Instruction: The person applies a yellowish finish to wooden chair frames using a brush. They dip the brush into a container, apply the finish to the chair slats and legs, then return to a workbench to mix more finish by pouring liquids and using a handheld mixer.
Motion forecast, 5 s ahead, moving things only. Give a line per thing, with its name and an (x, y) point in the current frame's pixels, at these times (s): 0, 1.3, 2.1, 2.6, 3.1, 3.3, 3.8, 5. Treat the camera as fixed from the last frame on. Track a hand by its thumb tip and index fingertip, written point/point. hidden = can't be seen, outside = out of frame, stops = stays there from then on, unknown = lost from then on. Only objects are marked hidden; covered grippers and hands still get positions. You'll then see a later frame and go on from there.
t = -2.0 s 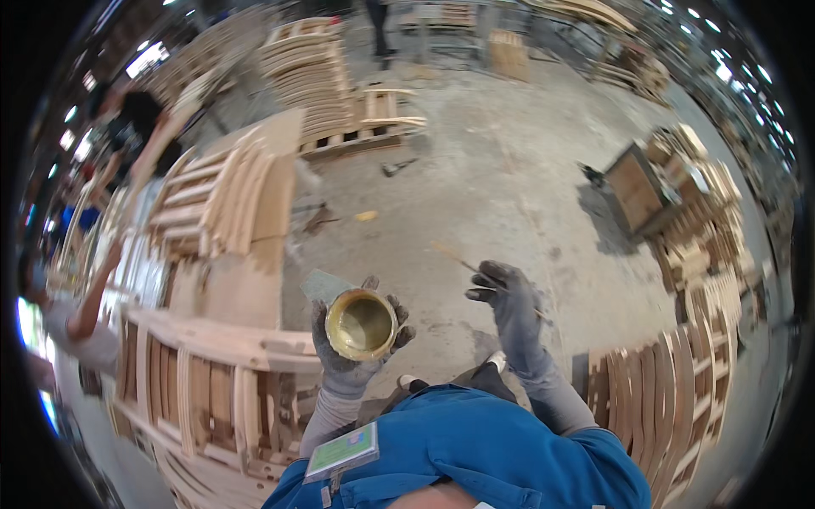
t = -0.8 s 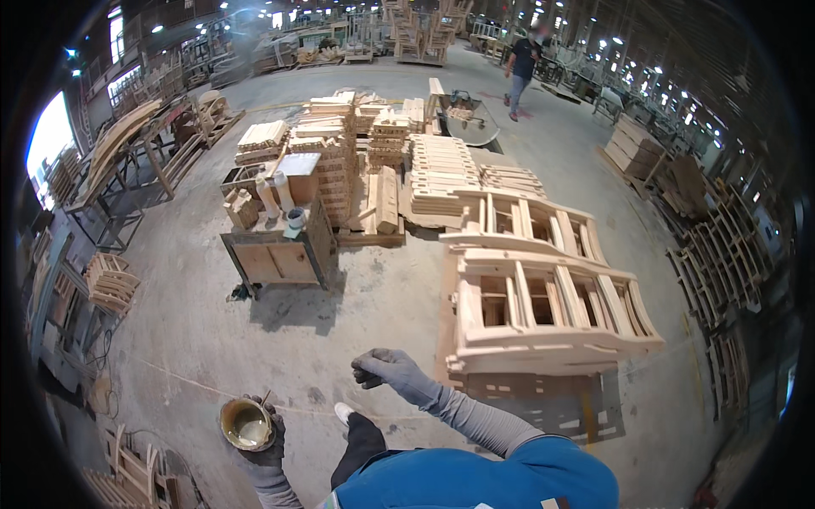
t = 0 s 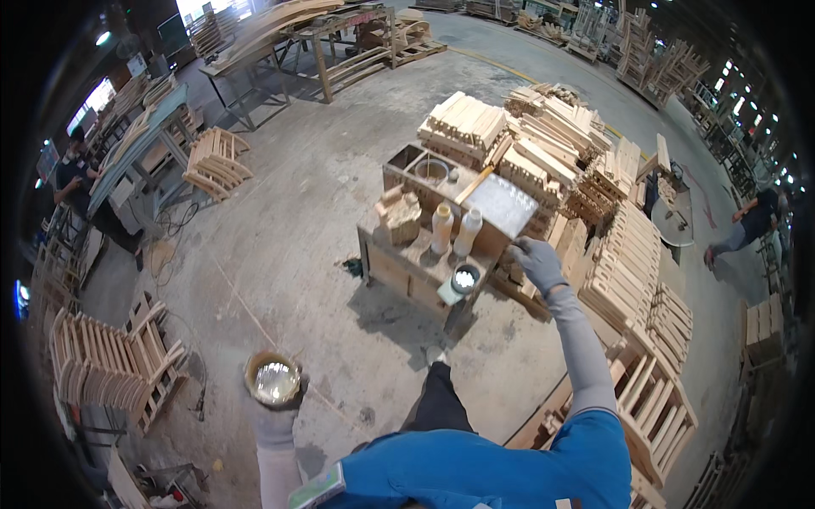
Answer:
white cup of yellowish finish with flat grey base plate: (274, 379) (288, 363) (231, 437) outside outside outside outside hidden
thin brush: hidden hidden (190, 462) outside outside hidden hidden hidden
flat wooden stirring stick: (474, 186) (453, 182) (271, 440) (219, 500) outside outside outside hidden
left hand: (243, 367)/(269, 351) (270, 360)/(270, 349) (188, 433)/(215, 407) outside outside outside unknown
right hand: (512, 250)/(516, 245) (464, 177)/(463, 175) (292, 438)/(270, 453) outside/(202, 497) outside outside outside unknown

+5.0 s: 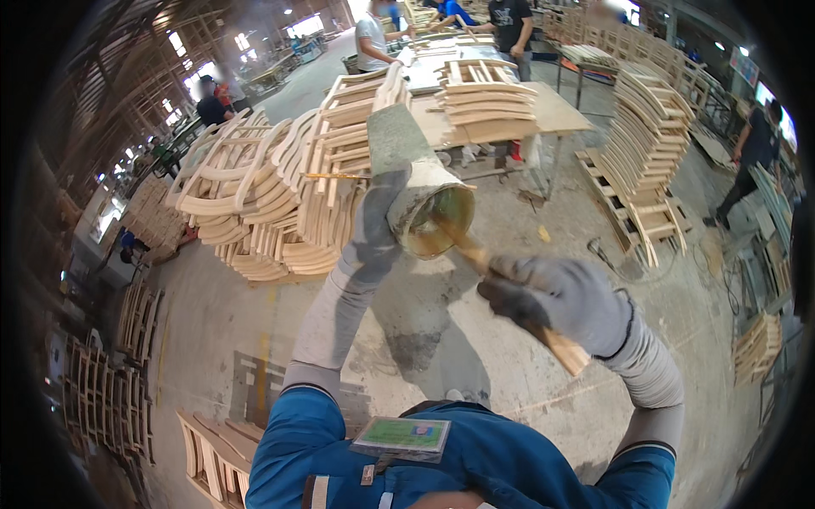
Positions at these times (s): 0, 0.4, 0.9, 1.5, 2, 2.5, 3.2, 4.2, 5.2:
white cup of yellowish finish with flat grey base plate: (428, 210) (338, 161) (311, 113) (293, 118) (273, 112) (279, 114) (293, 114) (286, 123) (286, 111)
thin brush: (339, 177) (279, 153) hidden hidden (252, 114) (260, 127) (311, 125) (326, 88) (311, 107)
flat wooden stirring stick: (509, 286) (398, 187) (354, 125) (317, 124) (296, 111) (300, 121) (314, 105) (271, 128) (263, 122)
left hand: (393, 166)/(434, 161) (313, 142)/(337, 130) (281, 105)/(310, 95) (279, 112)/(293, 112) (263, 107)/(276, 104) (267, 116)/(271, 111) (288, 108)/(309, 105) (272, 123)/(282, 119) (275, 112)/(282, 108)
right hand: (520, 306)/(486, 287) (405, 197)/(369, 184) (359, 139)/(350, 122) (325, 127)/(314, 123) (299, 117)/(291, 111) (306, 129)/(298, 121) (308, 120)/(303, 115) (320, 93)/(319, 93) (310, 109)/(312, 106)

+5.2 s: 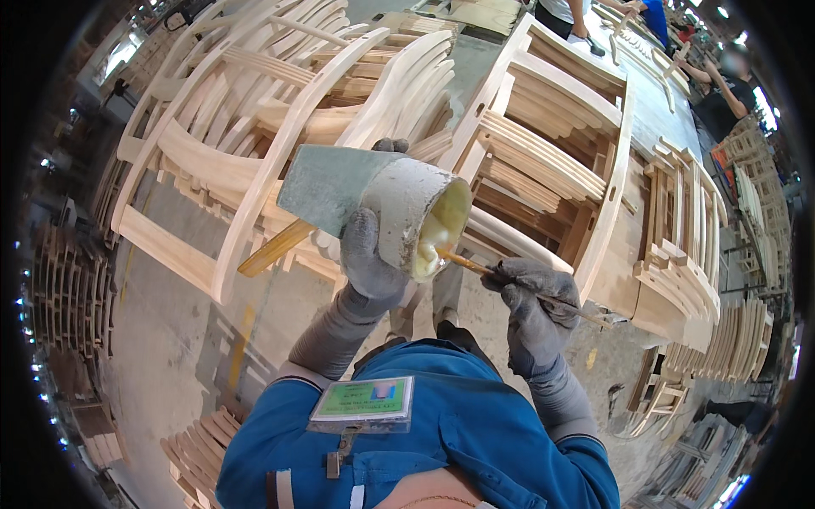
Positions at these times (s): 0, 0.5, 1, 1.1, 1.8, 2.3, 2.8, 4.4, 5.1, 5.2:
white cup of yellowish finish with flat grey base plate: (410, 216) (377, 194) (336, 233) (335, 234) (342, 225) (379, 221) (390, 268) (348, 226) (324, 265) (326, 269)
thin brush: (520, 284) (541, 112) (508, 81) (514, 83) (518, 82) (517, 246) (493, 326) (626, 172) (631, 220) (634, 229)
flat wooden stirring stick: (290, 237) (304, 216) (270, 260) (269, 261) (270, 253) (271, 260) (256, 299) (284, 240) (257, 277) (259, 279)
left hand: (355, 213)/(392, 147) (363, 195)/(354, 168) (319, 229)/(283, 214) (313, 228)/(281, 218) (355, 228)/(314, 204) (333, 228)/(350, 167) (304, 278)/(357, 179) (327, 225)/(325, 196) (315, 269)/(296, 239) (321, 275)/(302, 246)
right hand: (510, 295)/(523, 281) (543, 104)/(536, 107) (495, 80)/(496, 84) (498, 85)/(500, 87) (508, 78)/(506, 78) (478, 257)/(493, 239) (497, 345)/(504, 336) (617, 173)/(625, 173) (628, 226)/(622, 222) (634, 233)/(630, 227)

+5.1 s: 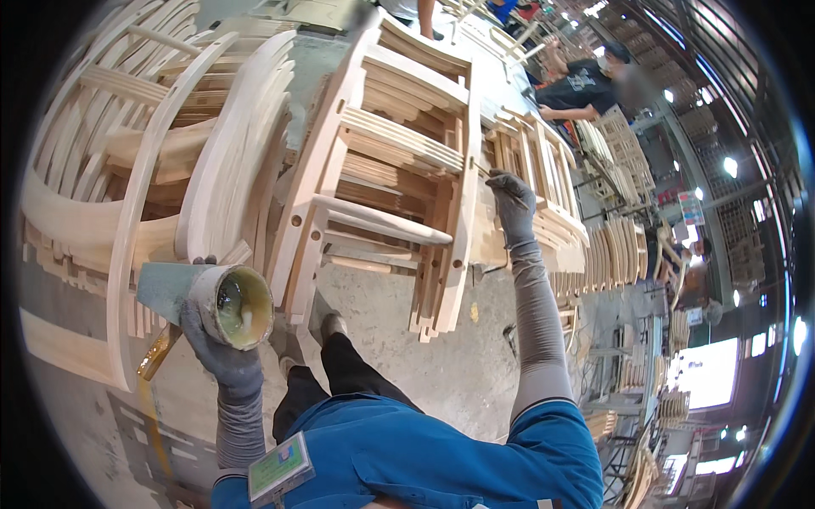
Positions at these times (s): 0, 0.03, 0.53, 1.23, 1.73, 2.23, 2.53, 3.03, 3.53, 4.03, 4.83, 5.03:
white cup of yellowish finish with flat grey base plate: (229, 305) (232, 309) (410, 316) (600, 352) (613, 285) (591, 223) (580, 211) (579, 208) (584, 208) (599, 209) (613, 200) (604, 190)
thin brush: (502, 186) (506, 192) (588, 337) (627, 382) (622, 334) (620, 260) (612, 242) (606, 234) (604, 232) (628, 232) (622, 224) (614, 219)
flat wooden stirring stick: (166, 344) (168, 345) (370, 327) (587, 342) (601, 278) (581, 210) (578, 202) (581, 202) (589, 203) (597, 200) (609, 187) (600, 181)
left hand: (223, 313)/(190, 284) (230, 317)/(198, 290) (384, 320)/(392, 286) (603, 336)/(603, 325) (614, 275)/(610, 259) (590, 208)/(585, 202) (584, 196)/(576, 189) (584, 194)/(577, 186) (590, 194)/(583, 186) (600, 198)/(596, 193) (614, 190)/(607, 179) (606, 182)/(596, 170)
right hand: (499, 191)/(493, 189) (507, 195)/(502, 192) (579, 339)/(585, 331) (619, 375)/(627, 371) (619, 339)/(622, 338) (624, 261)/(623, 260) (614, 237)/(612, 240) (603, 233)/(601, 234) (601, 231)/(600, 233) (625, 231)/(626, 228) (618, 226)/(619, 223) (616, 224)/(618, 220)

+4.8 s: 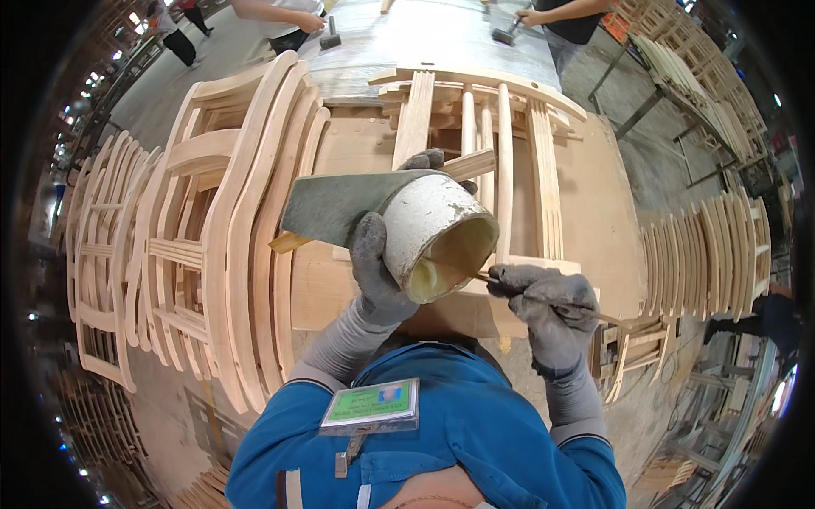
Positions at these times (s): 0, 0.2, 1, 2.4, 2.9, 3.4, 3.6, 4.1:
white cup of yellowish finish with flat grey base plate: (436, 235) (422, 199) (359, 208) (344, 221) (314, 189) (313, 199) (323, 195) (337, 177)
thin brush: (548, 299) (515, 277) (477, 247) (475, 292) (574, 73) (559, 69) (552, 62) (577, 71)
flat wooden stirring stick: (369, 204) (363, 186) (306, 197) (287, 206) (256, 233) (260, 238) (267, 232) (273, 217)
left hand: (358, 219)/(421, 157) (356, 189)/(398, 140) (281, 220)/(326, 149) (260, 231)/(310, 144) (277, 197)/(256, 173) (269, 204)/(279, 169) (282, 198)/(287, 164) (315, 182)/(298, 150)
right hand: (521, 310)/(525, 299) (521, 298)/(536, 280) (451, 266)/(450, 250) (468, 307)/(475, 293) (571, 68)/(570, 72) (544, 65)/(550, 68) (538, 62)/(546, 64) (561, 68)/(563, 65)

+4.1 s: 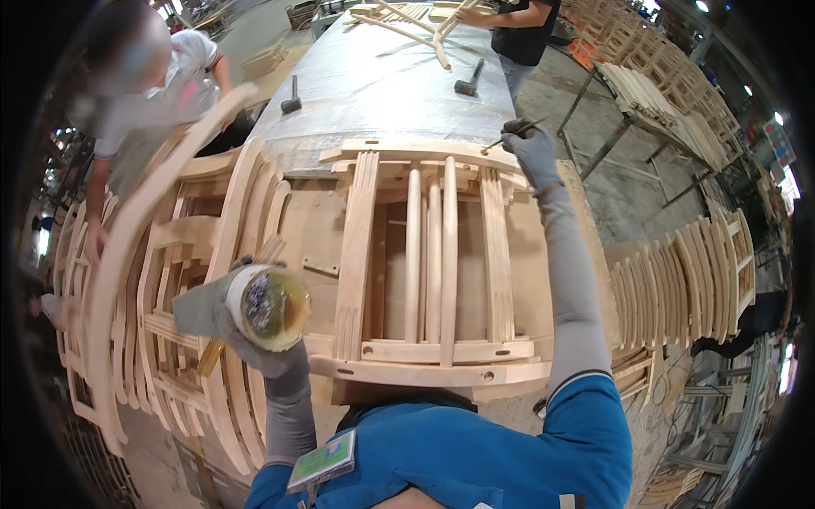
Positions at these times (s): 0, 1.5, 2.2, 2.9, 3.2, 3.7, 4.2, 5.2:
white cup of yellowish finish with flat grey base plate: (265, 307) (225, 418) (220, 368) (234, 368) (247, 370) outside outside hidden
thin brush: (513, 135) (334, 474) (386, 387) (388, 382) (391, 382) (391, 382) hidden hidden
flat wooden stirring stick: (216, 349) (200, 361) (192, 368) (207, 364) (220, 364) (321, 498) outside hidden
left hand: (245, 317)/(229, 281) (177, 431)/(185, 346) (180, 373)/(192, 326) (195, 365)/(214, 327) (204, 363)/(224, 326) (372, 508)/(415, 487) outside unknown
right hand: (496, 134)/(498, 129) (331, 452)/(332, 456) (392, 375)/(396, 373) (376, 382)/(386, 375) (403, 407)/(416, 393) outside outside outside

